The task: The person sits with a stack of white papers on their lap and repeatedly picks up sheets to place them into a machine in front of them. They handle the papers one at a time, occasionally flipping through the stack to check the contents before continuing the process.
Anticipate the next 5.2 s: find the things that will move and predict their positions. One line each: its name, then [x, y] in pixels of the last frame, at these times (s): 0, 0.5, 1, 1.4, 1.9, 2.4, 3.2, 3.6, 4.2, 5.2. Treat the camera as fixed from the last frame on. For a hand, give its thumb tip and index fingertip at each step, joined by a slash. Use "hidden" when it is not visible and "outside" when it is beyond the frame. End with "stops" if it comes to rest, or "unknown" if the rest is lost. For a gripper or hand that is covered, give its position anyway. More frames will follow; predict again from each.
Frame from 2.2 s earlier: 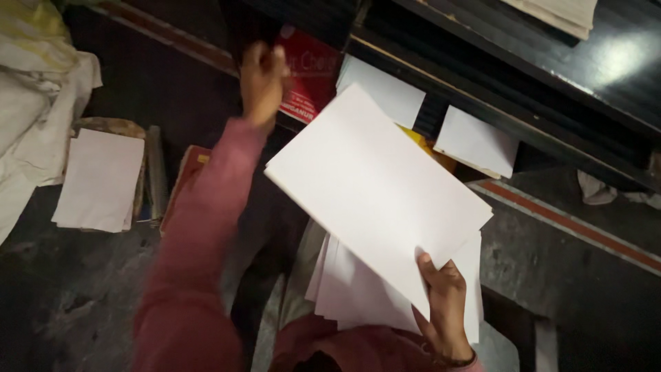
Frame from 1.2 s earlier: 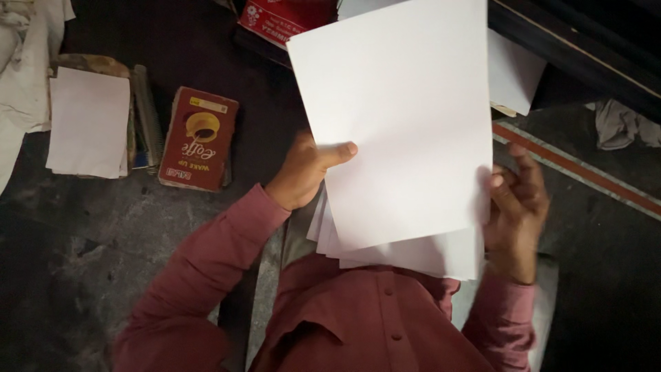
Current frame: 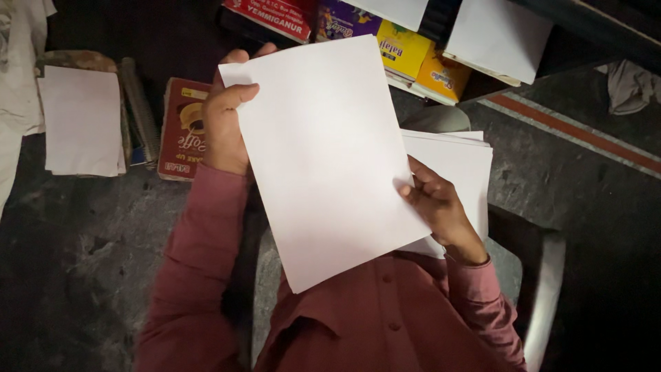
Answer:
thin bunch of white sheets: [326, 160] [366, 130] [406, 51] outside outside outside outside outside outside hidden
black ribbed sliding desk tray: [601, 29] [601, 29] [601, 29] [601, 29] [601, 29] [601, 29] [601, 29] hidden hidden [497, 44]
left hand: [251, 93]/[244, 59] [287, 66]/[270, 21] [413, 121]/[417, 90] [407, 166]/[422, 145] [388, 177]/[399, 136] [390, 98]/[384, 40] [386, 87]/[379, 36] [375, 106]/[375, 72] [373, 114]/[366, 90] [375, 110]/[373, 84]
right hand: [397, 184]/[392, 154] [431, 190]/[422, 172] [445, 112]/[440, 100] [449, 23]/[446, 18] [429, 9]/[428, 9] [430, 18]/[426, 19] [476, 94]/[472, 86] [528, 108]/[525, 102] unknown

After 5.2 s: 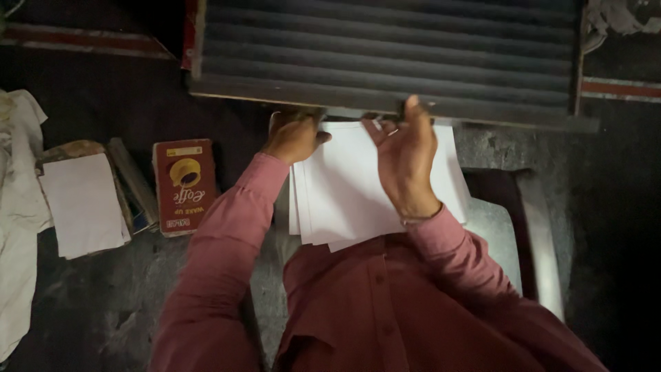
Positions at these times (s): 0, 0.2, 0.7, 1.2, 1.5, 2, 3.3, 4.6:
black ribbed sliding desk tray: [384, 57] [387, 63] [382, 80] stops
white paper sheet: [374, 186] [374, 186] [374, 186] [374, 186] [374, 186] [374, 186] [363, 174] [449, 167]
left hand: [330, 137]/[321, 115] [330, 136]/[320, 117] [321, 123]/[313, 106] [315, 117]/[302, 108] [308, 111]/[297, 108] [307, 110]/[296, 111] [314, 111]/[304, 115] [304, 100]/[308, 103]
right hand: [416, 96]/[399, 100] [414, 102]/[397, 106] [370, 188]/[367, 172] [345, 232]/[343, 202] [344, 232]/[344, 205] [347, 233]/[347, 204] [341, 229]/[341, 202] [561, 147]/[560, 153]

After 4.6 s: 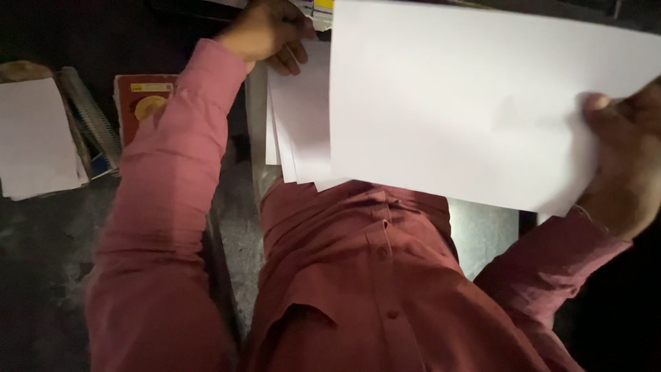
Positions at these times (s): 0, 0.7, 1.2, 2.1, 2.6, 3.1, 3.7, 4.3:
white paper sheet: [480, 103] outside outside outside stops
left hand: [305, 27]/[309, 33] [316, 55]/[314, 35] [314, 63]/[314, 38] [312, 64]/[312, 38] [311, 64]/[312, 36] [310, 65]/[311, 40] [307, 63]/[302, 41] [304, 76]/[300, 34]
right hand: [598, 100]/[593, 108] outside outside outside unknown

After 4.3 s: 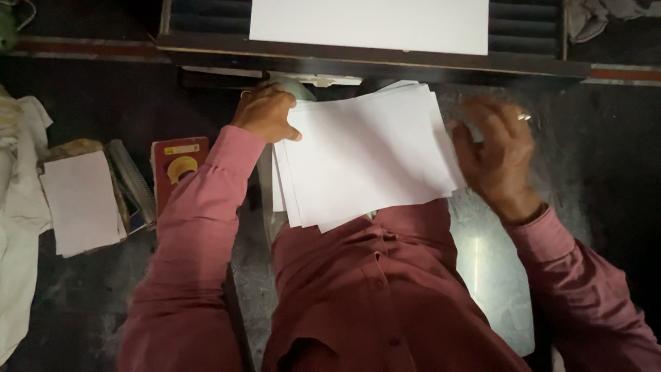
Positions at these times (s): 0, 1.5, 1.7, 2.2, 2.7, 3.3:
white paper sheet: [367, 153] [365, 157] [360, 152] [352, 153] [353, 151] [360, 143]
left hand: [298, 140]/[291, 105] [299, 115]/[286, 117] [291, 107]/[284, 111] [287, 114]/[278, 113] [279, 103]/[277, 108] [259, 113]/[266, 111]
right hand: [461, 119]/[465, 109] [460, 114]/[458, 116] [468, 109]/[462, 110] [457, 111]/[451, 110] [453, 115]/[448, 111] [439, 115]/[447, 101]

